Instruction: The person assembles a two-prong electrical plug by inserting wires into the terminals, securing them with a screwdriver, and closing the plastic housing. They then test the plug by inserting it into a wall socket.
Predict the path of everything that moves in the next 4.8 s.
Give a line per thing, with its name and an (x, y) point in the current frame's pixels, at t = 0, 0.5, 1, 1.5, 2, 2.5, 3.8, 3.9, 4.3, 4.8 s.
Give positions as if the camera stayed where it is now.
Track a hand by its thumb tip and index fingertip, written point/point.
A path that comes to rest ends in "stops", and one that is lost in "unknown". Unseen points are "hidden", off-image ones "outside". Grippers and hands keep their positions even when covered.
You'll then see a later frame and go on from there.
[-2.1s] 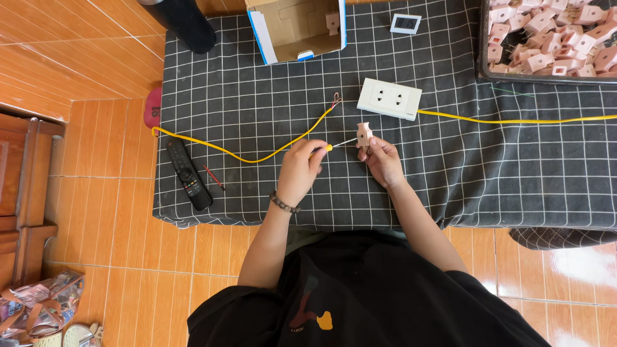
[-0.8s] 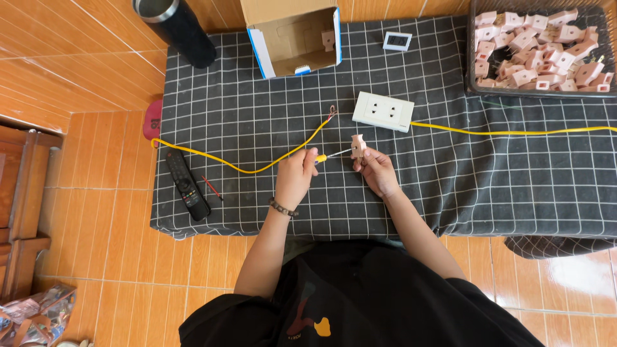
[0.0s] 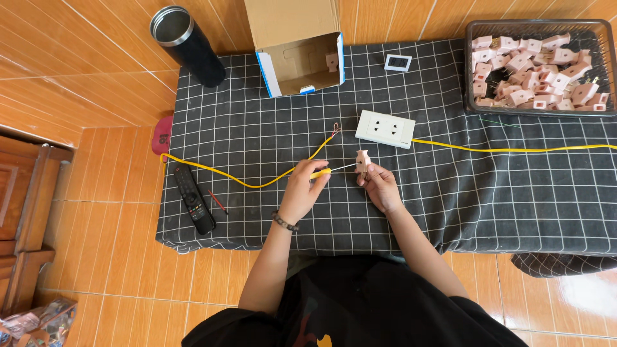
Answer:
pink plug cover half: (362, 162) (363, 162) (364, 167) (374, 161) (368, 170) (363, 169) (327, 156) stops
left hand: (325, 170)/(326, 164) (317, 176)/(316, 168) (320, 180)/(320, 172) (315, 178)/(316, 171) (366, 180)/(371, 162) (365, 179)/(365, 161) (366, 176)/(364, 159) (361, 174)/(361, 159) (325, 173)/(323, 154) (314, 181)/(315, 171)
right hand: (368, 165)/(360, 159) (370, 164)/(361, 161) (357, 176)/(377, 155) (381, 165)/(371, 165) (375, 173)/(365, 167) (373, 173)/(361, 166) (371, 172)/(364, 158) stops

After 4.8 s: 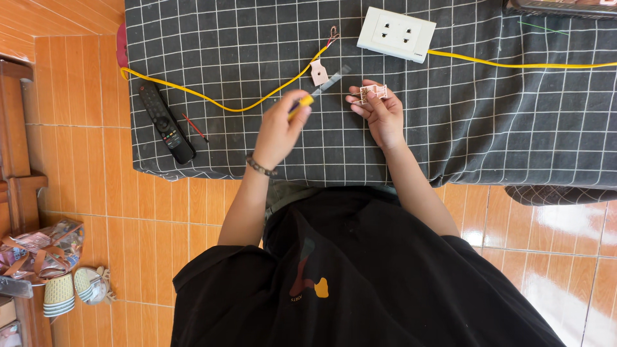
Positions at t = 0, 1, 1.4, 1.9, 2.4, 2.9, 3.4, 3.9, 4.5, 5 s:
yellow and blue screwdriver: (308, 100) (337, 106) (341, 101) (343, 99) (332, 104) (337, 110) (344, 97) (335, 107) (345, 105) (308, 117)
left hand: (302, 106)/(305, 93) (334, 111)/(339, 103) (335, 105)/(340, 98) (338, 94)/(330, 102) (331, 112)/(329, 104) (336, 118)/(337, 110) (349, 103)/(339, 107) (355, 111)/(353, 97) (348, 104)/(339, 103) (305, 119)/(309, 112)

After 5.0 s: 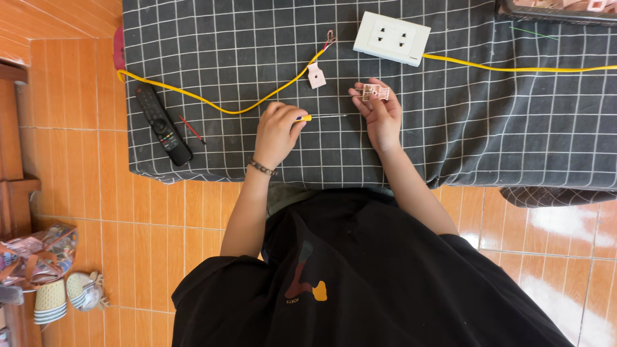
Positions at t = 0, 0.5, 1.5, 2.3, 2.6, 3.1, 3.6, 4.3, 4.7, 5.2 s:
yellow and blue screwdriver: (308, 118) (293, 120) (293, 120) hidden hidden hidden (299, 119) (320, 118) (320, 113) (318, 113)
pink plug base half: (376, 93) (374, 95) (372, 104) (359, 121) stops
brass plug prong: (362, 96) (359, 99) (342, 100) (355, 106) (360, 98) (374, 96) (370, 97) (361, 104) (362, 104) (358, 109)
brass plug prong: (362, 89) (359, 91) (341, 90) (348, 105) (346, 104) (337, 100) stops
left hand: (303, 121)/(307, 114) (356, 104)/(362, 85) (337, 90)/(339, 84) (351, 97)/(355, 97) (348, 94)/(355, 92) (324, 109)/(328, 100) (290, 113)/(297, 105) (315, 125)/(322, 112) (313, 120)/(322, 106) (318, 108)/(319, 107)
right hand: (372, 96)/(372, 79) (370, 96)/(369, 82) (367, 99)/(367, 88) (360, 102)/(350, 104) (363, 99)/(356, 98) (380, 95)/(373, 92) (373, 96)/(371, 93) (365, 101)/(365, 98) (362, 104)/(362, 100) (358, 104)/(359, 101)

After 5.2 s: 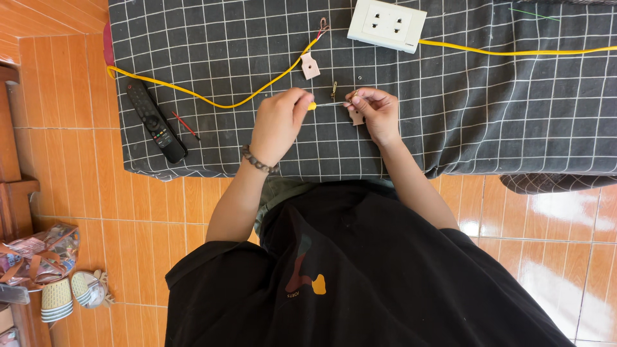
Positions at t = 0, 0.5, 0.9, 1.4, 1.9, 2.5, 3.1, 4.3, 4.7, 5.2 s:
yellow and blue screwdriver: (312, 106) (295, 107) (280, 113) stops
brass plug prong: (355, 100) (364, 89) (365, 87) (363, 89) (360, 108) (354, 117) (356, 121) (350, 145) (359, 137) (357, 142)
yellow cable with stripped ends: (226, 106) (226, 106) (224, 107) (220, 107) (214, 118) (217, 124) (222, 123) (222, 125) (226, 129) (225, 132)
left hand: (313, 100)/(315, 99) (295, 112)/(297, 101) (291, 72)/(292, 63) (299, 75)/(301, 65) (325, 113)/(333, 101) (337, 127)/(337, 124) (339, 127)/(336, 128) (338, 130)/(320, 130) (340, 138)/(331, 131) (338, 146)/(337, 115)
right hand: (355, 94)/(356, 92) (370, 85)/(370, 85) (369, 87)/(369, 84) (366, 87)/(366, 84) (361, 108)/(362, 106) (354, 119)/(360, 118) (350, 122)/(361, 121) (340, 143)/(349, 146) (354, 135)/(362, 135) (357, 139)/(362, 137)

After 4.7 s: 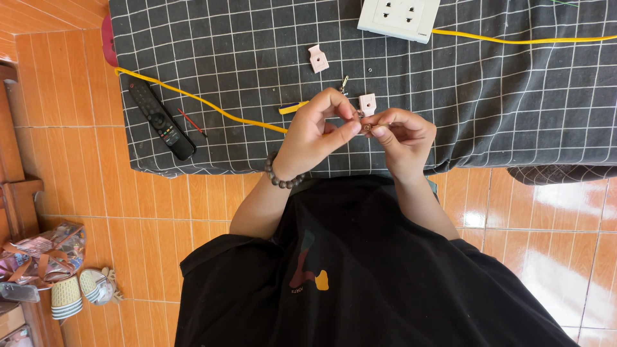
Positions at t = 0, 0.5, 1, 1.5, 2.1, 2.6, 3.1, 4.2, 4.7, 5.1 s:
yellow and blue screwdriver: (303, 105) (303, 105) (303, 105) (278, 75) (296, 129) (297, 132) (296, 132) (274, 80) stops
brass plug prong: (375, 127) (372, 133) (376, 107) (371, 107) (367, 115) (367, 118) (366, 121) (371, 109) (369, 109) (355, 101)
yellow cable with stripped ends: (243, 120) (242, 125) (238, 111) (223, 105) (239, 116) (234, 115) (234, 116) (225, 109) (241, 120) (240, 123)
left hand: (357, 129)/(348, 121) (354, 137)/(355, 104) (293, 74)/(289, 57) (273, 94)/(276, 81) (295, 140)/(302, 129) (292, 140)/(301, 133) (294, 141)/(300, 127) (275, 86)/(272, 77) (348, 115)/(350, 109) (335, 108)/(339, 104)
right hand: (370, 126)/(378, 126) (372, 130)/(377, 127) (377, 107)/(377, 104) (369, 106)/(373, 104) (361, 112)/(367, 108) (362, 116)/(367, 113) (359, 117)/(365, 113) (368, 106)/(373, 106) (367, 103)/(371, 103) (394, 81)/(374, 88)

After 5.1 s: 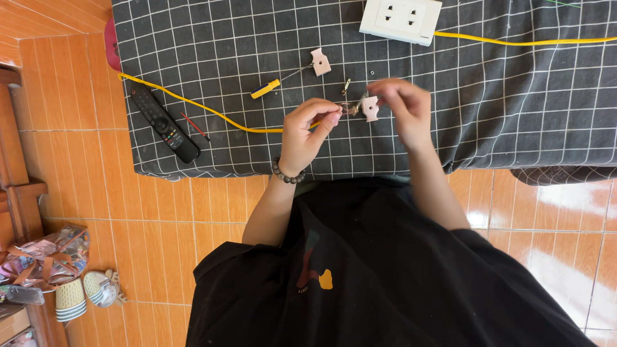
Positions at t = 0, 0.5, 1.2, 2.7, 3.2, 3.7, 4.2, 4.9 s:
brass plug prong: (357, 107) (357, 114) (359, 118) (360, 132) (359, 134) (360, 134) (364, 139) (364, 140)
brass plug prong: (345, 87) (345, 89) (354, 95) (360, 116) (361, 121) stops
left hand: (337, 114)/(341, 110) (335, 119)/(338, 118) (341, 121)/(346, 120) (350, 125)/(346, 130) (347, 124)/(347, 129) (349, 122)/(348, 131) (353, 126)/(352, 137) (352, 131)/(350, 133)
right hand: (396, 87)/(376, 93) (350, 91)/(344, 78) (352, 101)/(354, 92) (360, 117)/(357, 111) (361, 124)/(359, 117) (362, 121)/(360, 115) (365, 125)/(363, 120) (362, 116)/(360, 115)

